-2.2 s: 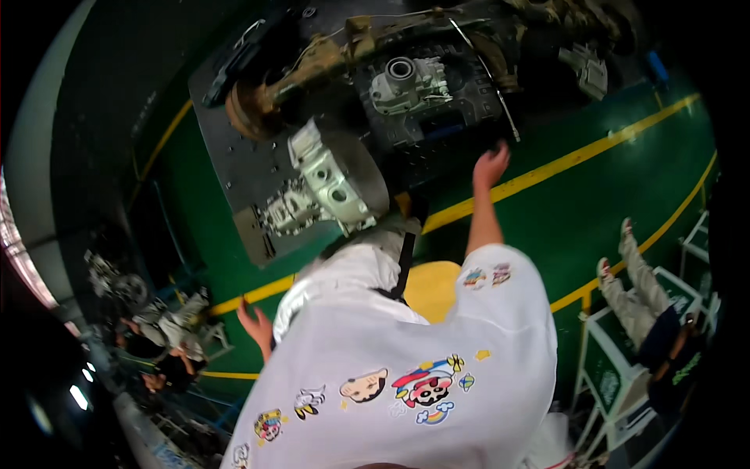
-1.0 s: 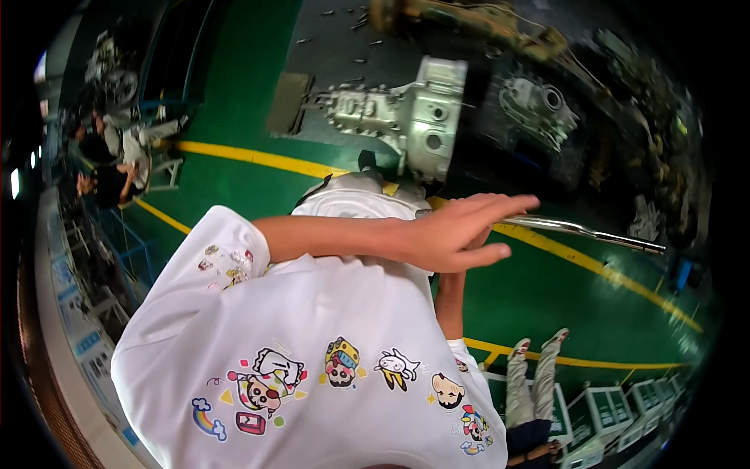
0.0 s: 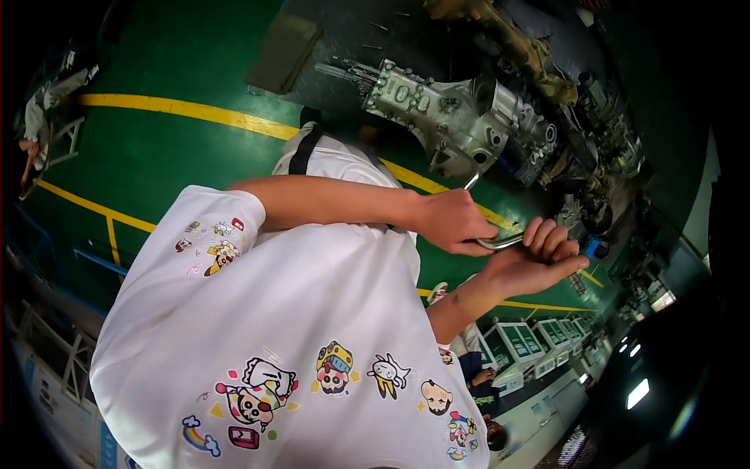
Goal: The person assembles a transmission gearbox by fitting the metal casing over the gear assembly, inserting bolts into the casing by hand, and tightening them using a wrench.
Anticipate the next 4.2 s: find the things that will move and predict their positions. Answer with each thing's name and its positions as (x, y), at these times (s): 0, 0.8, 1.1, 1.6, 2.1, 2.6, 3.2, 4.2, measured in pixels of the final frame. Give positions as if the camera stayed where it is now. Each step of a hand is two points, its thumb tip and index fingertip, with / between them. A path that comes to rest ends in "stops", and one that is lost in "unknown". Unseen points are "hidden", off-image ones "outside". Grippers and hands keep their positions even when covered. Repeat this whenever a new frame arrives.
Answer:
chrome crank-shaped speed wrench: (495, 244) (505, 236) (507, 216) (531, 193) (524, 211) (483, 203) (544, 92) (523, 128)
left hand: (482, 252)/(470, 236) (492, 245)/(491, 232) (503, 228)/(504, 210) (516, 204)/(539, 178) (376, 82)/(385, 77) (358, 86)/(367, 84) (316, 72)/(326, 70) (316, 81)/(326, 82)
right hand: (592, 264)/(553, 262) (605, 241)/(564, 248) (618, 223)/(581, 224) (604, 199)/(575, 190) (645, 185)/(613, 202) (611, 255)/(584, 217) (622, 132)/(602, 162) (616, 143)/(597, 175)

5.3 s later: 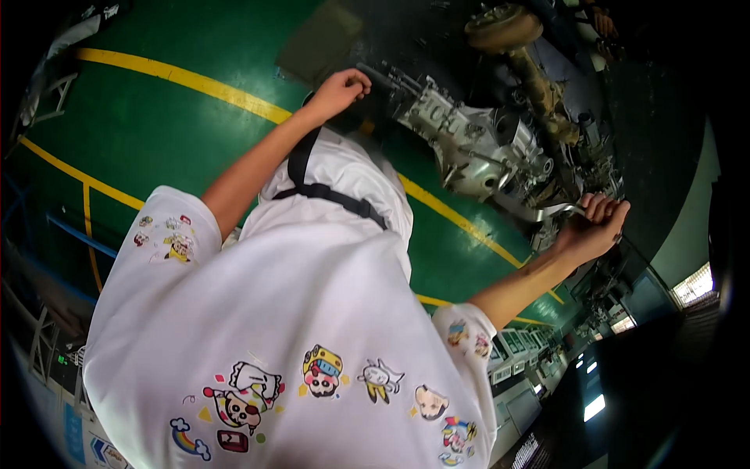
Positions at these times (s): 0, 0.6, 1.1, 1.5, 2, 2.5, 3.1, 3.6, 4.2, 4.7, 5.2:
chrome crank-shaped speed wrench: (527, 212) (531, 168) (523, 237) (539, 187) (560, 205) (535, 230) (542, 174) (552, 162) (575, 186) (569, 153) (569, 147)
left hand: (361, 86)/(369, 86) (484, 175)/(511, 139) (514, 254)/(509, 238) (544, 185)/(527, 180) (569, 204)/(550, 203) (523, 243)/(512, 233) (549, 154)/(531, 160) (563, 148)/(546, 152) (408, 52)/(415, 52) (268, 100)/(275, 97) (256, 148)/(259, 148)
right hand: (620, 209)/(597, 220) (615, 203)/(588, 221) (619, 233)/(595, 253) (599, 248)/(567, 264) (591, 233)/(559, 253) (624, 231)/(599, 249) (610, 231)/(576, 249) (614, 215)/(580, 233) (662, 273)/(627, 277) (650, 222)/(618, 231) (651, 210)/(621, 223)

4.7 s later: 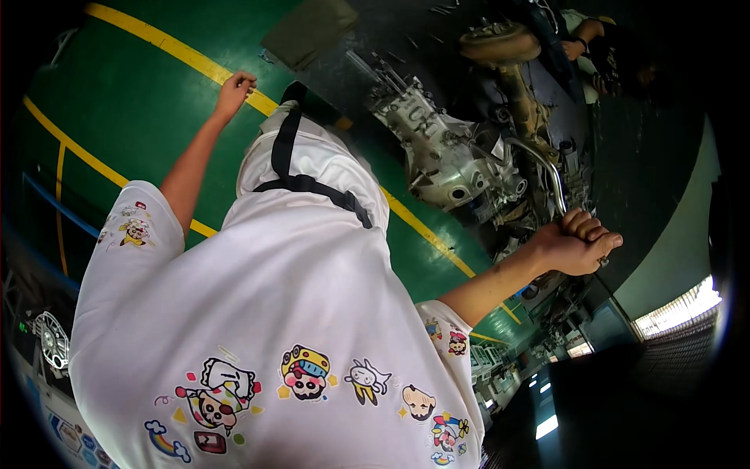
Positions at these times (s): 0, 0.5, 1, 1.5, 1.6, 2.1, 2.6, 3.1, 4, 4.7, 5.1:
chrome crank-shaped speed wrench: (546, 165) (547, 160) (544, 162) (548, 133) (539, 135) (519, 234) (531, 233) (531, 215) (522, 225) (546, 189) (552, 180)
left hand: (248, 81)/(255, 79) (229, 129)/(232, 130) (233, 116)/(237, 115) (237, 118)/(241, 117) (233, 116)/(238, 114) (217, 120)/(221, 119) (239, 102)/(243, 101) (209, 141)/(211, 143) (206, 103)/(210, 103) (202, 105)/(206, 103) (223, 69)/(227, 71)
right hand: (626, 243)/(591, 249) (627, 232)/(594, 242) (625, 237)/(592, 245) (631, 206)/(603, 199) (621, 218)/(586, 202) (602, 243)/(578, 232) (597, 205)/(581, 205) (599, 183)/(584, 197) (596, 185)/(575, 192) (610, 191)/(585, 200) (623, 204)/(597, 211)

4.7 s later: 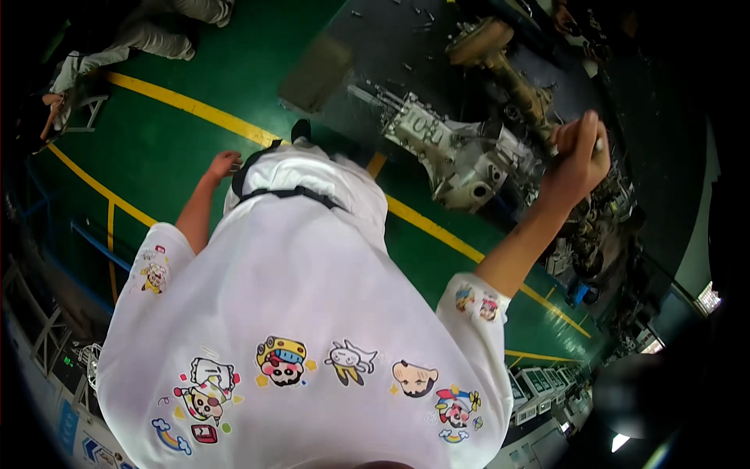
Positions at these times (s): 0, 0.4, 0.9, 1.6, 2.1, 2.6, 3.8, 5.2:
chrome crank-shaped speed wrench: (533, 141) (542, 135) (520, 127) (571, 151) (572, 159) (527, 143) (451, 93) (496, 101)
left hand: (238, 153)/(242, 152) (250, 120)/(254, 121) (472, 137)/(498, 104) (564, 182)/(575, 169) (546, 198)/(555, 184) (257, 107)/(263, 104) (234, 169)/(238, 167) (243, 159)/(248, 158)
right hand: (594, 115)/(577, 138) (621, 131)/(598, 149) (583, 130)/(562, 152) (593, 108)/(578, 138) (599, 118)/(584, 143) (635, 168)/(600, 181) outside/(505, 35) (588, 55)/(573, 69)

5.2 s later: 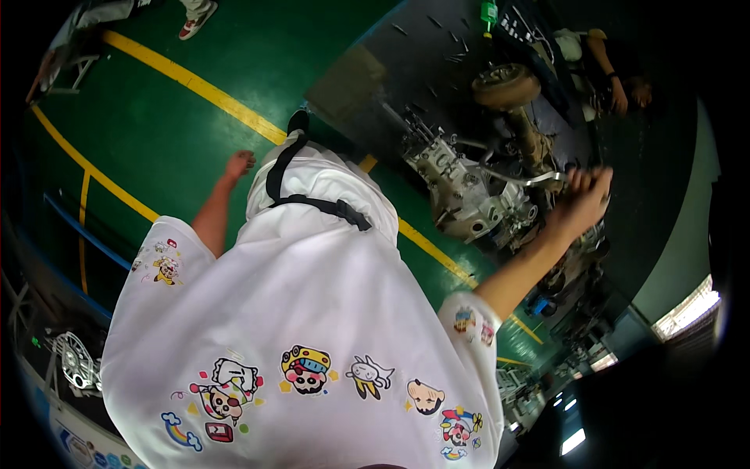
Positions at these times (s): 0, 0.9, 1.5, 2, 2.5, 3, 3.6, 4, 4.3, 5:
chrome crank-shaped speed wrench: (530, 182) (511, 163) (518, 143) (510, 176) (497, 179) (503, 129) (507, 157) (488, 164) (501, 148) (544, 184)
left hand: (249, 154)/(253, 153) (262, 148)/(266, 146) (259, 156)/(262, 155) (259, 151)/(263, 148) (251, 153)/(254, 153) (253, 158)/(256, 154) (257, 150)/(261, 148) (479, 186)/(496, 162) (490, 145)/(476, 148) (517, 212)/(526, 197)
right hand: (610, 172)/(594, 178) (559, 141)/(540, 149) (595, 147)/(572, 149) (586, 144)/(560, 150) (567, 143)/(553, 168) (584, 143)/(569, 165) (590, 123)/(580, 148) (567, 129)/(546, 140) (571, 145)/(544, 153) (579, 157)/(551, 178)

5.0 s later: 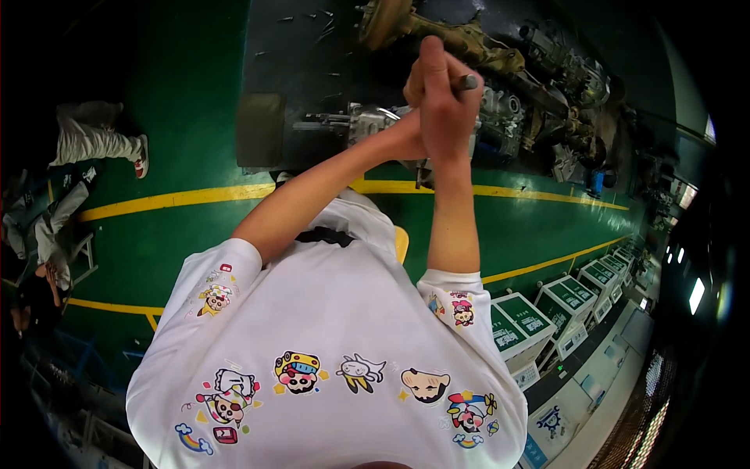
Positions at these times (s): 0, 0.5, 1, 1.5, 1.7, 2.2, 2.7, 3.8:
chrome crank-shaped speed wrench: (451, 94) (415, 132) (419, 193) (386, 186) (377, 206) (316, 212) (319, 162) (421, 117)
left hand: (463, 138)/(463, 114) (437, 157)/(416, 159) (445, 209)/(430, 204) (413, 193)/(421, 163) (297, 156)/(301, 140) (228, 227)/(228, 230) (228, 181)/(231, 174) (454, 90)/(447, 94)
right hand: (430, 41)/(429, 91) (427, 30)/(429, 72) (448, 103)/(434, 152) (460, 70)/(445, 114) (489, 135)/(456, 161) (385, 153)/(378, 188) (384, 53)/(373, 88) (440, 115)/(433, 162)

